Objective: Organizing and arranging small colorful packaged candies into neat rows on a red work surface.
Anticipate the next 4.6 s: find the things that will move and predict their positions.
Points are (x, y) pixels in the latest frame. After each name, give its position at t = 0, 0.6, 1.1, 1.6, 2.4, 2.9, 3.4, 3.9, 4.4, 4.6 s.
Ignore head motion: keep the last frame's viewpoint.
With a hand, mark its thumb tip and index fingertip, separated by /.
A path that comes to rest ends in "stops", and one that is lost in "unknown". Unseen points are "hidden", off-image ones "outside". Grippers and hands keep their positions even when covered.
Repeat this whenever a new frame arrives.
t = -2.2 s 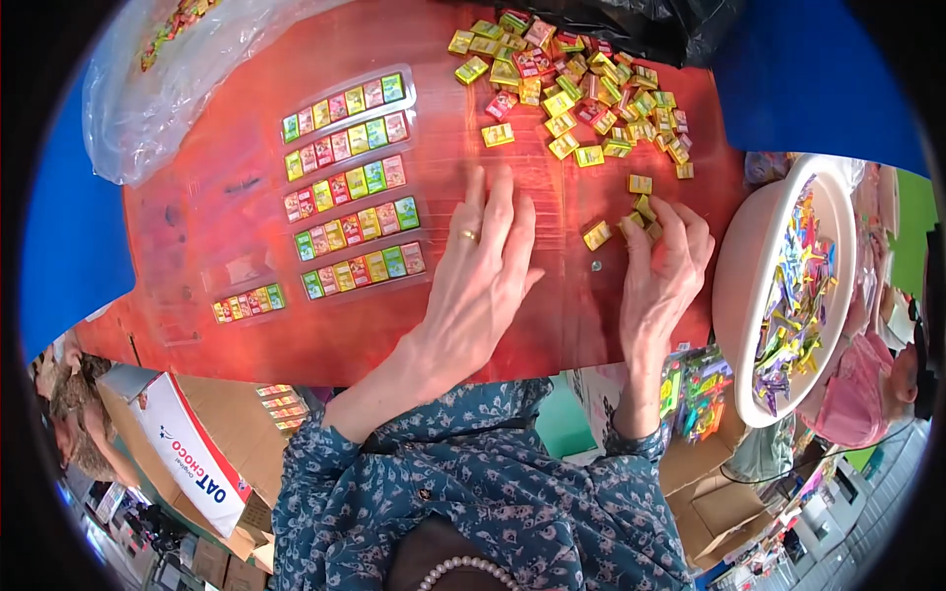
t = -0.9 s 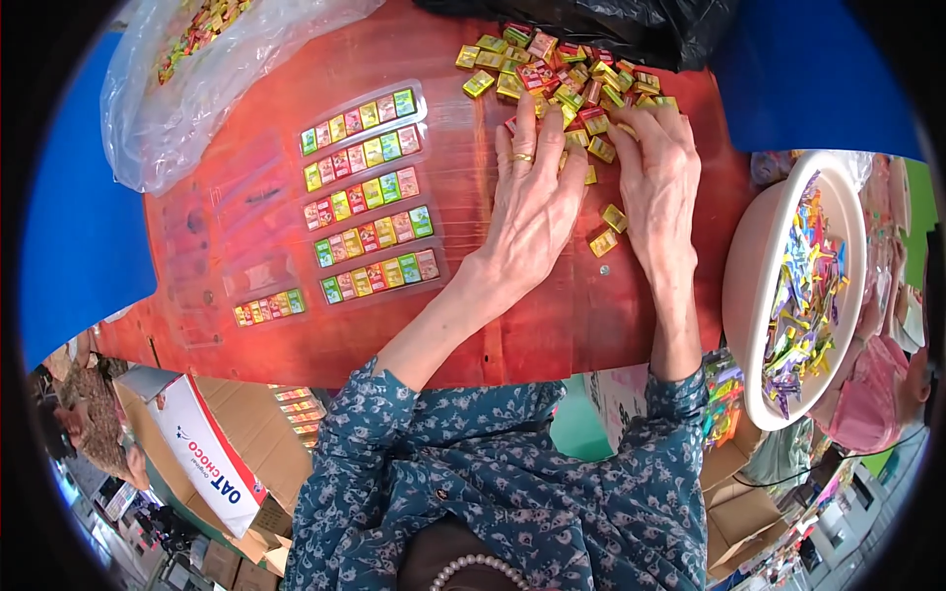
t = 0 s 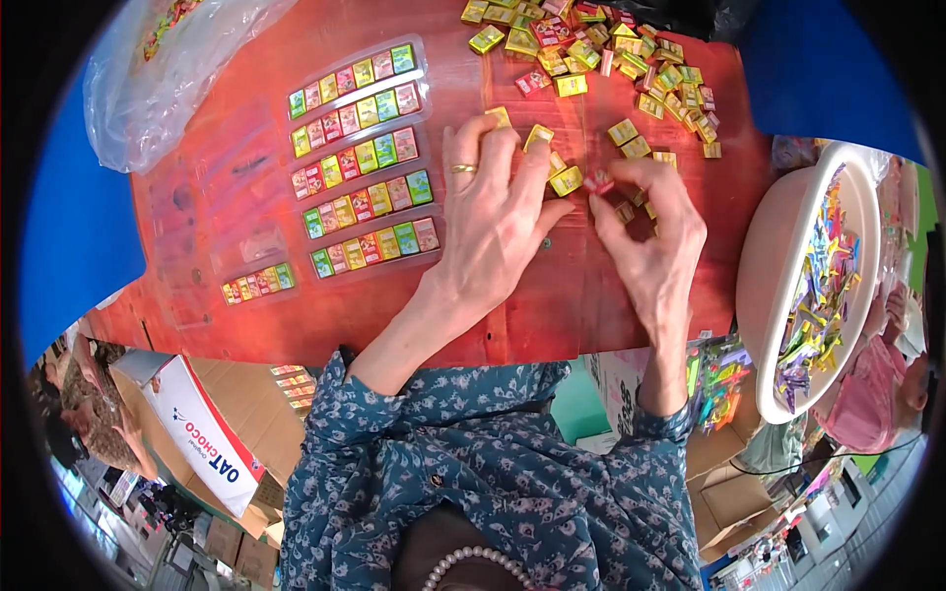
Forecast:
red wrapped candy: (599, 182) (584, 196) (579, 196) (562, 188) (560, 181) (560, 181) (560, 181) (563, 183) hidden hidden
lemon-yellow wrapped candy: (566, 180) (569, 182) (602, 196) (578, 192) stops
yellow wrapped candy: (498, 118) (495, 105) (489, 77) stops
left hand: (547, 204)/(548, 145) (533, 182)/(564, 145) (536, 177)/(567, 147) (540, 193)/(564, 165) (526, 203)/(538, 149) (528, 199)/(534, 151) (499, 176)/(519, 138) (534, 188)/(551, 156) (556, 211)/(573, 171) (557, 208)/(569, 172)
right hand: (601, 201)/(614, 172) (561, 206)/(576, 159) (596, 216)/(609, 172) (577, 214)/(583, 159) (631, 159)/(633, 129) (652, 176)/(648, 144) (612, 82)/(615, 48) (599, 206)/(609, 174) (603, 213)/(609, 178) (600, 217)/(604, 181)

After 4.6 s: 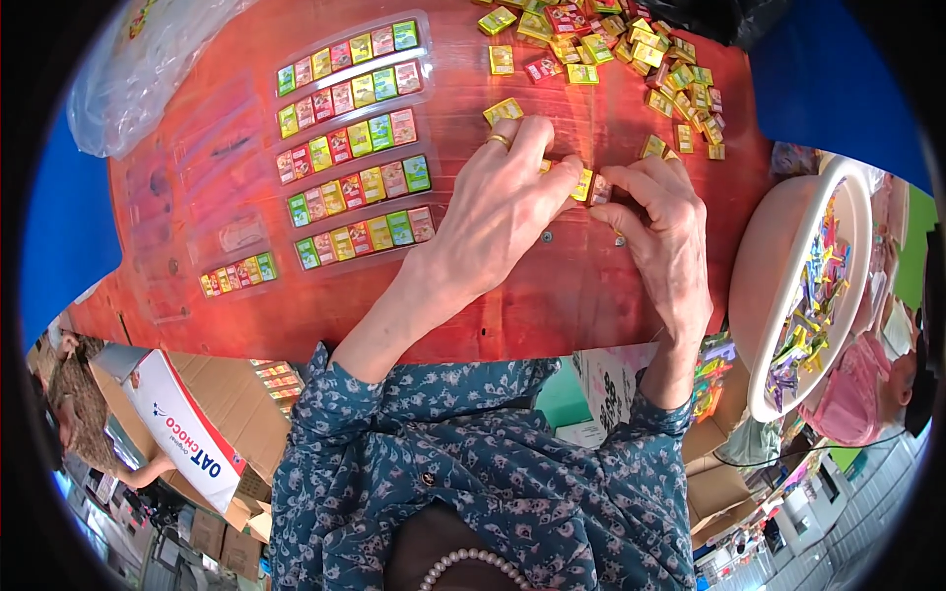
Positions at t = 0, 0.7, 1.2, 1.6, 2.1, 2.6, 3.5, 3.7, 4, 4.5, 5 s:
pink wrapped candy: (600, 189) (591, 163) (591, 163) (591, 163) (585, 171) stops
left hand: (557, 200)/(573, 164) (546, 203)/(554, 168) (507, 186)/(516, 131) (501, 205)/(506, 143) (522, 188)/(536, 142) (525, 187)/(531, 155) (534, 189)/(541, 154) (531, 188)/(536, 154) (536, 190)/(540, 155) (538, 194)/(543, 160) (535, 185)/(535, 175)
right hand: (602, 212)/(608, 175) (655, 83)/(672, 75) (548, 188)/(557, 134) (574, 201)/(589, 133) (578, 190)/(584, 151) (609, 128)/(615, 91) outside (588, 8)/outside (717, 107)/(712, 89) (611, 60)/(616, 41) (640, 96)/(649, 64)

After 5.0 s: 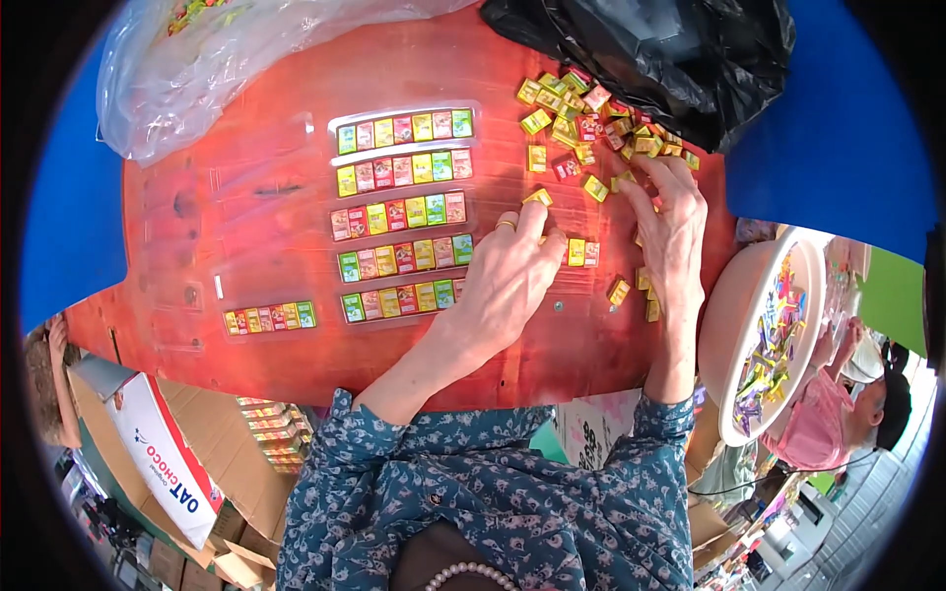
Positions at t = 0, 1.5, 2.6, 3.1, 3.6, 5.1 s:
left hand: (542, 258)/(542, 250) (585, 288)/(572, 263) (561, 294)/(556, 258) (535, 309)/(533, 269) (557, 295)/(559, 252) (540, 255)/(544, 240)
right hand: (629, 183)/(639, 156) outside (203, 14)/outside (199, 36)/(208, 9) outside (596, 174)/(603, 157)

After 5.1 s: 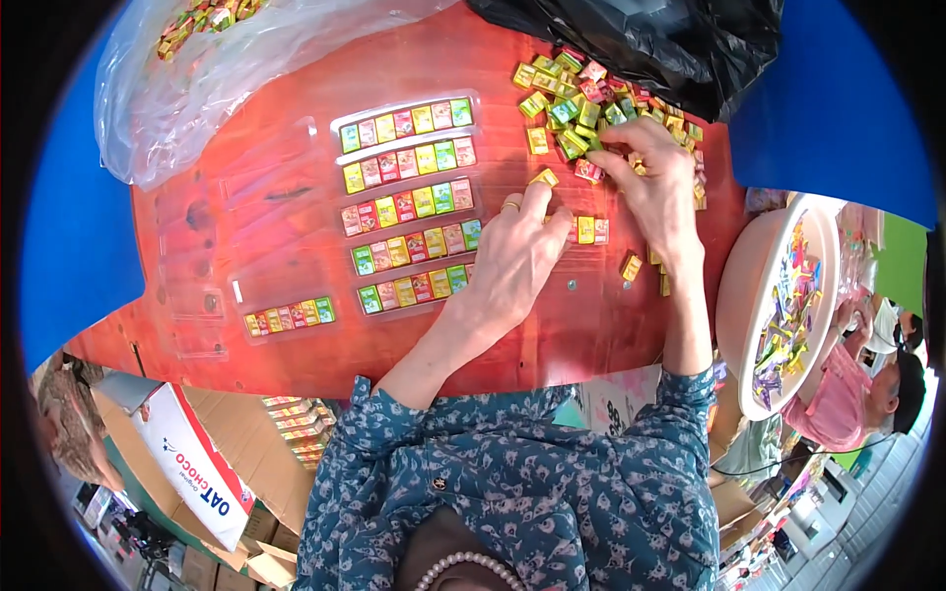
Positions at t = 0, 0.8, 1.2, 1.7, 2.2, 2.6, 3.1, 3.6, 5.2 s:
pink wrapped candy: (602, 230) (602, 230) (602, 230) (600, 231) (599, 234) (601, 234) (618, 237) (627, 236) (613, 240)
green wrapped candy: hidden (618, 233) (611, 228) (612, 231) (610, 235) (611, 235) (611, 235) (611, 235) (598, 237)
left hand: (553, 236)/(555, 221) (554, 240)/(559, 214) (554, 241)/(558, 212) (539, 248)/(551, 212) (551, 251)/(563, 215) (554, 252)/(556, 230) (555, 250)/(554, 233) (552, 252)/(561, 222) (540, 255)/(556, 215)
right hand: (602, 153)/(608, 136) (627, 224)/(621, 213) (606, 253)/(605, 214) (598, 246)/(597, 211) (588, 249)/(590, 215) (597, 252)/(598, 218) (616, 252)/(621, 222) (621, 253)/(622, 222) (597, 258)/(605, 225)

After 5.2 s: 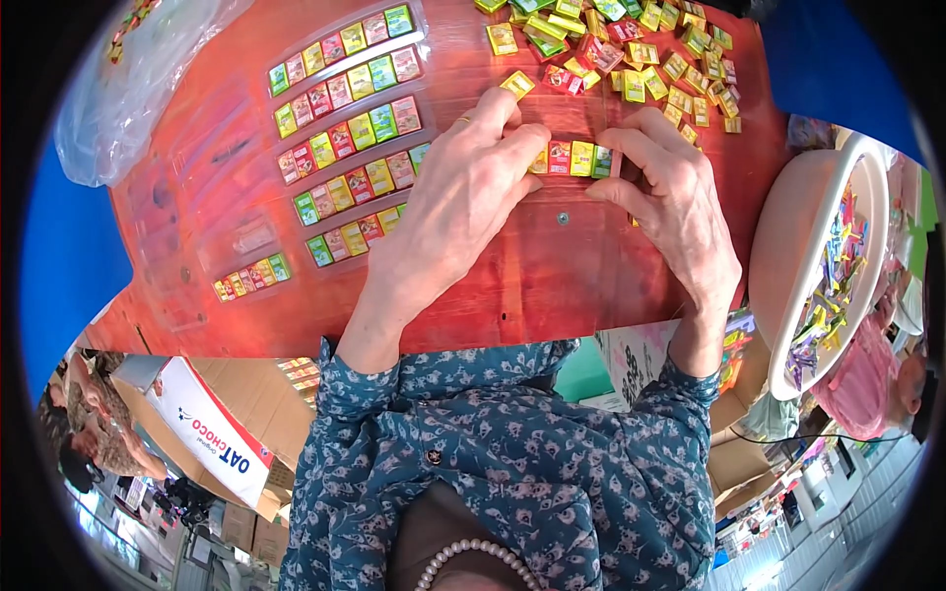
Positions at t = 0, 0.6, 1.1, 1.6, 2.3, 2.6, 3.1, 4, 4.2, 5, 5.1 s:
right hand: (601, 188)/(609, 145) (627, 184)/(628, 136) (626, 187)/(630, 139) (602, 191)/(599, 140) (595, 191)/(596, 133) (586, 187)/(587, 143) (585, 185)/(585, 143) (635, 132)/(640, 89) (650, 117)/(653, 80) (637, 107)/(643, 74) (637, 108)/(644, 77)

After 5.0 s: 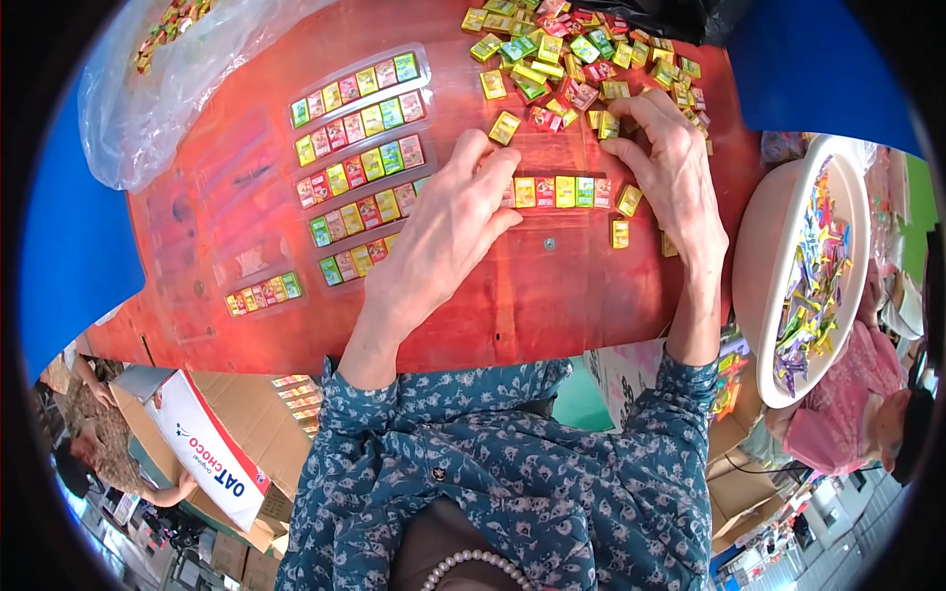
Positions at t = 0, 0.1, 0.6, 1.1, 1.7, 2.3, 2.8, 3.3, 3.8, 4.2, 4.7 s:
yellow wrapped candy: (608, 126) (609, 128) (621, 144) (593, 154) (488, 198) hidden hidden hidden hidden hidden hidden
left hand: (512, 216)/(516, 159) (512, 215)/(515, 158) (510, 216)/(515, 163) (503, 218)/(504, 158) (485, 218)/(495, 163) (492, 217)/(512, 172) (481, 203)/(501, 172) (492, 203)/(505, 179) (525, 202)/(523, 187) (536, 215)/(538, 184) (517, 194)/(514, 178)
right hand: (614, 141)/(618, 111) (614, 142)/(619, 113) (627, 158)/(632, 132) (599, 178)/(605, 145) (532, 208)/(526, 160) (591, 220)/(589, 170) (579, 217)/(579, 163) (570, 218)/(568, 171) (575, 204)/(571, 164) (584, 204)/(582, 167) (560, 206)/(565, 159)

